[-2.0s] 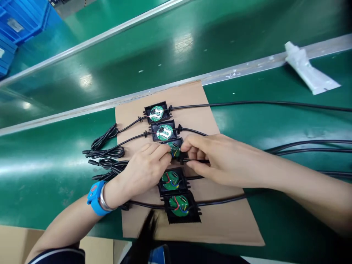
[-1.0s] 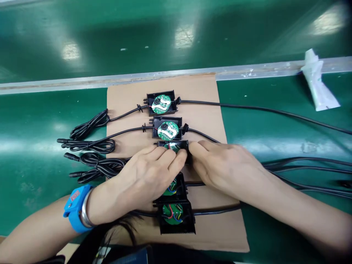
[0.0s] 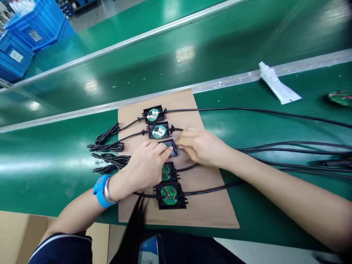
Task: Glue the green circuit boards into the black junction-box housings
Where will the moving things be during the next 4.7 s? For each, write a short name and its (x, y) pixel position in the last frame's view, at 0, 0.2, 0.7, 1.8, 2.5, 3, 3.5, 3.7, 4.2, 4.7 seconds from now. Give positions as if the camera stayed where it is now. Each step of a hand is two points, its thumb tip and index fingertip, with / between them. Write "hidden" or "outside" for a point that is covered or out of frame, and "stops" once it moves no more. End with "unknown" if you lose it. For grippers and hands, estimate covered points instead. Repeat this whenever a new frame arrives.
black junction box with green circuit board and cables: (159, 131) (159, 131) (159, 131) (163, 134) (164, 133) (163, 135) (161, 134) (162, 133) (163, 134) (165, 135)
black junction box with green circuit board and cables: (169, 148) (165, 156) (161, 157) (168, 155) stops
left hand: (199, 156)/(208, 146) (186, 150)/(192, 147) (189, 150)/(190, 154) (185, 129)/(182, 129) (183, 134)/(187, 131) (179, 136)/(183, 137) (177, 138)/(186, 129) (182, 141)/(189, 133) (192, 139)/(198, 139) (191, 140)/(203, 133)
right hand: (219, 140)/(214, 146) (217, 148)/(213, 149) (193, 161)/(199, 159) (207, 128)/(200, 131) (204, 135)/(200, 136) (205, 138)/(200, 140) (204, 139)/(198, 139) (205, 139)/(200, 138) (213, 137)/(212, 138) (212, 130)/(214, 135)

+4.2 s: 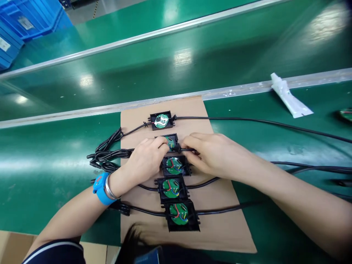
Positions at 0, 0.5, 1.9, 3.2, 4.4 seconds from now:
black junction box with green circuit board and cables: (162, 121) (162, 121) (162, 121) (150, 129) (155, 128)
black junction box with green circuit board and cables: (169, 143) (171, 143) (162, 151) stops
left hand: (200, 148)/(205, 148) (198, 149)/(211, 141) (195, 148)/(206, 141) (182, 124)/(183, 120) (188, 119)/(186, 122)
right hand: (225, 147)/(222, 147) (221, 139)/(222, 144) (219, 140)/(216, 143) (216, 117)/(211, 111) (203, 120)/(204, 126)

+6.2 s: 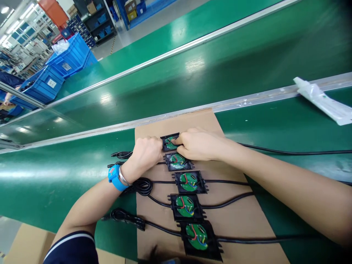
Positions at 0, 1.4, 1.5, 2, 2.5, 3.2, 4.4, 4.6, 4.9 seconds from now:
black junction box with green circuit board and cables: (171, 142) (177, 147) (179, 147) (183, 145) (177, 144) (179, 142) (171, 153) stops
black junction box with green circuit board and cables: (189, 182) (189, 182) (189, 182) (189, 182) (189, 182) (189, 182) (189, 182) (189, 182) (176, 184)
left hand: (194, 143)/(194, 145) (204, 151)/(213, 146) (205, 151)/(214, 146) (208, 149)/(218, 143) (205, 147)/(217, 139) (212, 146)/(215, 143) (199, 144)/(200, 145) (198, 143)/(198, 144) (209, 191)/(212, 179)
right hand: (217, 143)/(212, 143) (227, 140)/(225, 142) (224, 137)/(224, 140) (228, 140)/(227, 142) (224, 137)/(220, 137) (223, 138)/(221, 137) (203, 152)/(208, 147) (204, 148)/(209, 146) (220, 191)/(220, 182)

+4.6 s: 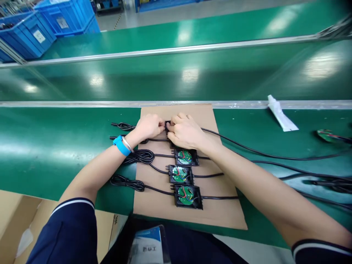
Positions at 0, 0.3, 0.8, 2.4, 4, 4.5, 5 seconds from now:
black junction box with green circuit board and cables: (171, 127) (174, 124) (174, 124) (189, 43) hidden (4, 168) (4, 168)
black junction box with green circuit board and cables: (184, 138) (184, 138) (184, 138) (165, 75) hidden hidden hidden
black junction box with green circuit board and cables: (186, 157) (176, 154) (177, 149) (166, 84) hidden hidden hidden
black junction box with green circuit board and cables: (180, 175) (180, 175) (180, 175) (166, 93) hidden hidden hidden
black junction box with green circuit board and cables: (188, 196) (188, 196) (188, 196) (205, 92) hidden (19, 189) (19, 189)
white wrapping sheet: hidden hidden hidden hidden outside outside (95, 195)
left hand: (199, 123)/(198, 125) (207, 161)/(209, 153) (173, 200)/(183, 154) (148, 106)/(150, 91) outside outside (144, 175)/(139, 151)
right hand: (206, 127)/(208, 128) (216, 160)/(214, 155) (247, 195)/(243, 168) outside unknown

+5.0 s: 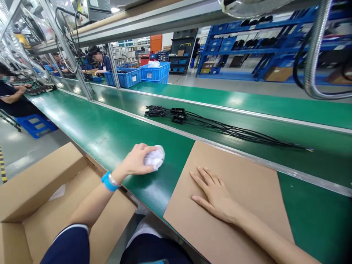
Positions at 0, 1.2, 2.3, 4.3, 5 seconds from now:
white wrapping sheet: (155, 157) (180, 112) (182, 154) (231, 23) (222, 150)
small black plastic housing: hidden (158, 122) (158, 122) (158, 122) (163, 108)
left hand: (187, 164)/(192, 145) (181, 140)/(184, 138) (188, 147)/(183, 139) (191, 145)/(192, 136) (196, 121)/(197, 116)
right hand: (229, 192)/(227, 171) (233, 91)/(230, 98) (189, 152)/(191, 145) (286, 28)/(271, 34) (211, 151)/(210, 150)

